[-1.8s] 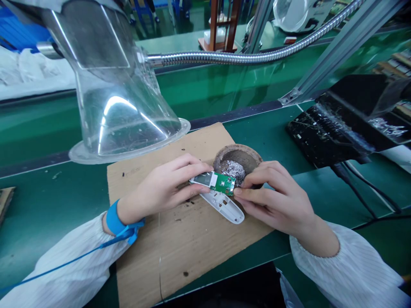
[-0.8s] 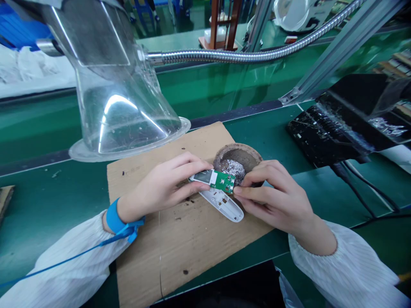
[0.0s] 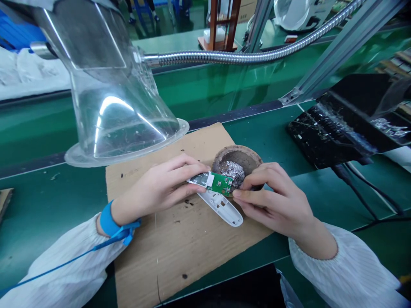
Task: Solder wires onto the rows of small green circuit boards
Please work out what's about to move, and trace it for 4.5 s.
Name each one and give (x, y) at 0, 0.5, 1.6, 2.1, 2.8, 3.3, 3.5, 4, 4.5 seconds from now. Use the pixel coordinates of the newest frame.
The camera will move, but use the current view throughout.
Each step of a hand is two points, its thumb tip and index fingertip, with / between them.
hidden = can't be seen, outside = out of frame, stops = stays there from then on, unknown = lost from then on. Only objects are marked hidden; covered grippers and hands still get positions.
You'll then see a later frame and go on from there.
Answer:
green circuit board with display: (212, 181) (205, 173) (215, 184) (215, 183) (214, 182) (208, 168) stops
thin solder wire: (157, 258) (156, 261) (160, 254) (160, 255) (157, 262) (165, 263) stops
left hand: (203, 188)/(213, 173) (200, 181)/(205, 166) (206, 193)/(213, 175) (207, 192)/(214, 175) (208, 188)/(212, 173) (201, 166)/(204, 182) stops

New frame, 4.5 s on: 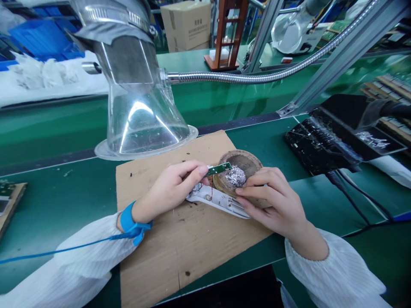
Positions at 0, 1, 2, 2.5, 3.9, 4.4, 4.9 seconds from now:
green circuit board with display: (213, 170) (218, 181) (217, 183) (217, 183) (207, 180) (86, 216) (118, 250)
white plastic housing: (216, 198) (219, 200) (218, 200) (219, 201) (215, 197) (121, 201) (106, 225)
thin solder wire: (176, 253) (177, 254) (176, 253) (176, 254) (170, 264) (90, 299) outside
left hand: (207, 168)/(207, 183) (214, 188)/(218, 172) (213, 191)/(216, 174) (212, 192)/(215, 176) (203, 188)/(205, 172) (81, 228)/(82, 212) (118, 259)/(117, 247)

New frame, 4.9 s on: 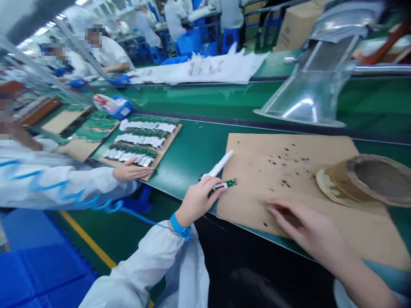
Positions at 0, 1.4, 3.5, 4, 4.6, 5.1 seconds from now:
black soldering iron: hidden hidden hidden hidden (362, 259) (310, 236)
thin solder wire: (213, 223) (209, 220) (207, 217) hidden hidden hidden
left hand: (224, 190)/(223, 183) (219, 194)/(223, 183) (220, 194)/(222, 183) (215, 198)/(212, 177) (213, 200)/(216, 201) (208, 193)/(209, 193)
right hand: (273, 214)/(270, 207) (316, 238)/(311, 232) unknown

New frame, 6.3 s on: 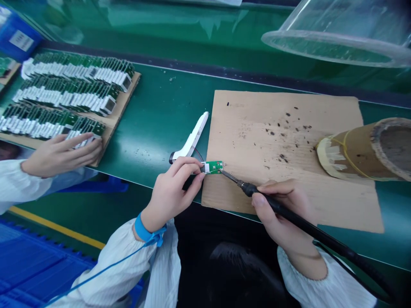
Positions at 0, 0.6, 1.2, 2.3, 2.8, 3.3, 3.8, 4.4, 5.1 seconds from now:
green circuit board with display: (208, 167) (208, 167) (208, 167) (206, 168) (207, 169) (207, 168) (207, 176) stops
black soldering iron: (286, 212) (285, 212) (286, 212) (308, 210) (301, 206) (321, 202) (313, 198) (281, 171) (274, 174)
thin solder wire: hidden hidden hidden (196, 181) (195, 179) (200, 182) (204, 184) (206, 188) (205, 188)
left hand: (201, 174)/(200, 175) (202, 173)/(201, 174) (204, 173)/(202, 173) (194, 171)/(193, 163) (181, 178)/(184, 182) (204, 176)/(205, 156) (195, 177)/(200, 177) (196, 181)/(202, 181) (198, 181)/(202, 182)
right hand: (251, 195)/(261, 194) (250, 195)/(259, 192) (250, 193)/(259, 192) (280, 194)/(288, 192) (274, 189)/(279, 189) (294, 183)/(294, 185) (294, 183)/(297, 185) (272, 163)/(273, 167) (264, 166)/(262, 173)

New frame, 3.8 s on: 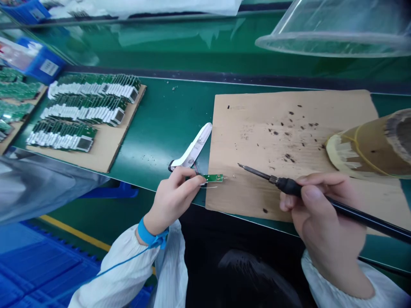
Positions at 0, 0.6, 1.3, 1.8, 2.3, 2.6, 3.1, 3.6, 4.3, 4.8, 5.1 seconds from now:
green circuit board with display: (209, 179) (208, 179) (207, 179) (207, 179) (208, 180) (208, 180) (207, 167) (208, 167) (215, 176) stops
white plastic housing: (193, 151) (194, 150) (194, 150) (194, 150) (194, 150) (194, 150) (193, 142) (189, 142) (194, 150) stops
black soldering iron: (321, 198) (285, 171) (277, 175) (279, 174) (282, 174) (284, 176) (324, 179) (334, 188) (323, 189) (319, 196) (311, 202)
thin solder wire: (207, 187) (209, 190) (208, 191) (208, 192) (208, 190) (208, 188) hidden hidden (209, 188) (210, 196) (209, 196)
left hand: (198, 180)/(202, 180) (199, 184)/(205, 183) (201, 184)/(205, 184) (201, 184)/(204, 185) (199, 184)/(205, 182) (198, 186)/(205, 183) (195, 174)/(200, 166) (198, 174)/(203, 159) (207, 183)/(209, 169) (209, 187)/(211, 172) (209, 187)/(211, 172)
right hand: (300, 183)/(303, 185) (275, 163)/(276, 167) (267, 166)/(266, 174) (270, 164)/(271, 172) (272, 163)/(271, 172) (271, 165)/(268, 173) (305, 170)/(301, 166) (313, 177)/(305, 174) (307, 180)/(303, 178) (298, 184)/(296, 182) (286, 190)/(286, 191)

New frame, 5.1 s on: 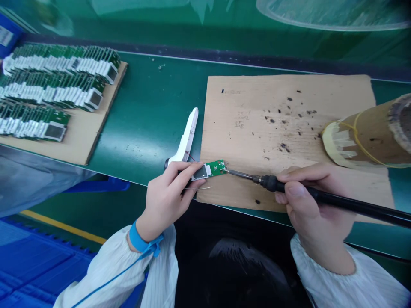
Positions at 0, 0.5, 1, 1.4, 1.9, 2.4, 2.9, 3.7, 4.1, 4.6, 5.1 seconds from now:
black soldering iron: (308, 193) (315, 188) (304, 197) (313, 199) (304, 202) (302, 203) (303, 206) (303, 206) (303, 206) (304, 206) (310, 208)
right hand: (282, 181)/(282, 181) (292, 182)/(290, 174) (259, 185)/(273, 168) (270, 191)/(284, 176) (266, 192)/(272, 187) (263, 192)/(270, 189) (262, 193)/(268, 191) (263, 194)/(267, 190) (262, 192)/(267, 188) (265, 192)/(269, 190) (271, 194)/(276, 188)

